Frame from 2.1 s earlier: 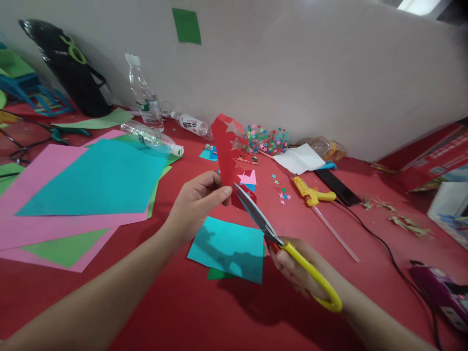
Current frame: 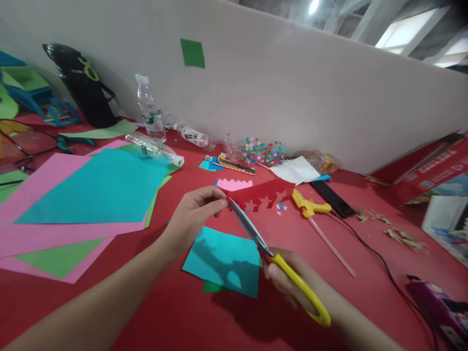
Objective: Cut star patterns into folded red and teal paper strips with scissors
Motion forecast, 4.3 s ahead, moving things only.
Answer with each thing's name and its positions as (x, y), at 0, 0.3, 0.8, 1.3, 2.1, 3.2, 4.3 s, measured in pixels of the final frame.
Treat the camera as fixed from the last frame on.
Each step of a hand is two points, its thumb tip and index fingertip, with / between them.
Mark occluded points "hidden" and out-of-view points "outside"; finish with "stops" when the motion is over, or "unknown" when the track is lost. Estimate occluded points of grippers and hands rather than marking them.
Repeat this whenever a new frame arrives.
red paper strip with star cutouts: (260, 195) (261, 198) (262, 196) (260, 211) (259, 213) (259, 213) (266, 203)
right hand: (264, 268)/(265, 280) (265, 267)/(275, 280) (267, 266)/(273, 279) (266, 267)/(276, 280) (266, 267)/(278, 280) (265, 265)/(275, 275) (268, 266)/(278, 278)

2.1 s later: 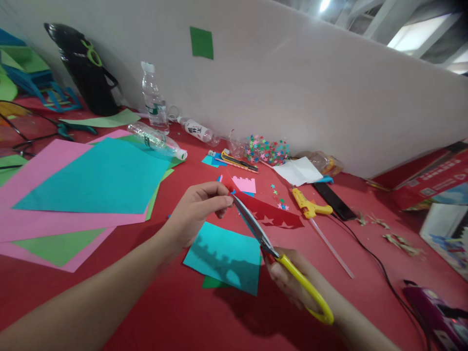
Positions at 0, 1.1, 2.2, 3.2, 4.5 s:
red paper strip with star cutouts: (265, 211) (265, 210) (272, 200) (266, 184) (265, 180)

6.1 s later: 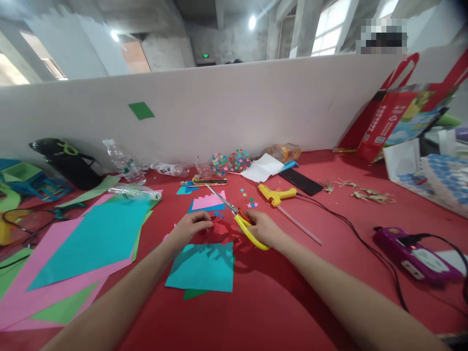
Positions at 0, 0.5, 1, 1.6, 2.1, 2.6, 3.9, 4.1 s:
yellow-handled scissors: (238, 214) (260, 194) (249, 206) (240, 217) (247, 220) (241, 225) (232, 252) (232, 251)
red paper strip with star cutouts: (223, 222) (228, 204) (227, 206) (223, 247) (227, 232) (198, 222) (185, 223) (189, 226)
left hand: (212, 219)/(208, 225) (212, 216)/(213, 220) (217, 221)/(221, 221) (227, 246)/(230, 239) (230, 238)/(231, 236) (200, 216)/(199, 212) (187, 222)/(187, 222) (190, 223)/(191, 223)
right hand: (237, 229)/(248, 225) (248, 209)/(253, 206) (236, 222)/(244, 219) (227, 238)/(236, 230) (231, 232)/(242, 229) (229, 234)/(242, 237) (221, 264)/(240, 272) (219, 263)/(238, 274)

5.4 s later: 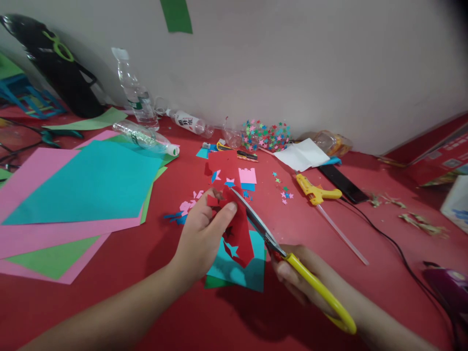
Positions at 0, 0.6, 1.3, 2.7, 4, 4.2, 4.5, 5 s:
red paper strip with star cutouts: (233, 205) (233, 205) (234, 205) (238, 208) (232, 189) stops
left hand: (236, 202)/(231, 210) (236, 202)/(234, 207) (233, 198)/(231, 197) (236, 201)/(236, 201) (236, 195)/(229, 203) (234, 193)/(232, 204) (232, 194)/(218, 206) (233, 195)/(221, 212)
right hand: (274, 267)/(286, 281) (272, 265)/(285, 280) (281, 261)/(288, 280) (265, 266)/(284, 293) (266, 257)/(280, 277) (265, 254)/(281, 270) (272, 259)/(286, 272) (280, 260)/(291, 273)

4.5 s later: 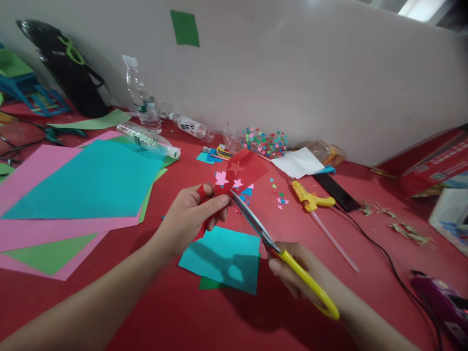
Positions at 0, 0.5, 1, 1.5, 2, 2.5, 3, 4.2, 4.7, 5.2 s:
red paper strip with star cutouts: (228, 190) (229, 193) (229, 193) (227, 190) (226, 190) (226, 195) (226, 203) (225, 205) (224, 203) (234, 190)
left hand: (230, 197)/(216, 207) (231, 198)/(219, 213) (231, 199)/(215, 209) (228, 201)/(220, 209) (225, 201)/(215, 207) (228, 196)/(226, 199) (230, 201)/(228, 205) (230, 204)/(222, 210) (227, 200)/(221, 203) (241, 213)/(244, 222)

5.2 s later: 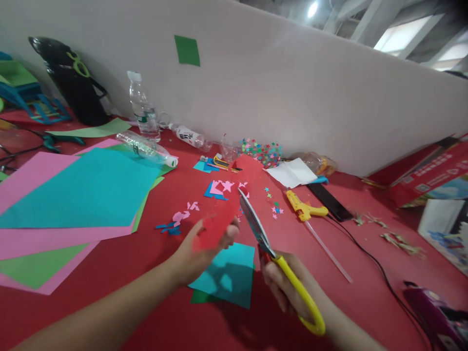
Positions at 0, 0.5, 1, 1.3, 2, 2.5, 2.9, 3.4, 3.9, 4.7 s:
yellow-handled scissors: (275, 256) (267, 262) (267, 263) (270, 263) stops
red paper strip with star cutouts: (230, 200) (221, 197) (215, 197) (215, 198) (218, 200) (217, 198) (221, 193) stops
left hand: (235, 222)/(238, 231) (219, 208)/(233, 222) (215, 202)/(222, 221) (215, 202)/(219, 223) (215, 206)/(216, 224) (216, 204)/(217, 221) (219, 203)/(220, 211) (218, 204)/(216, 213) (219, 206)/(217, 214) (219, 205)/(220, 213)
right hand: (261, 262)/(267, 283) (252, 268)/(259, 281) (256, 271)/(262, 292) (260, 276)/(268, 292) (265, 274)/(268, 295) (262, 273)/(272, 295) (259, 272)/(269, 291) (263, 276)/(270, 290) (265, 273)/(271, 292) (265, 269)/(266, 289)

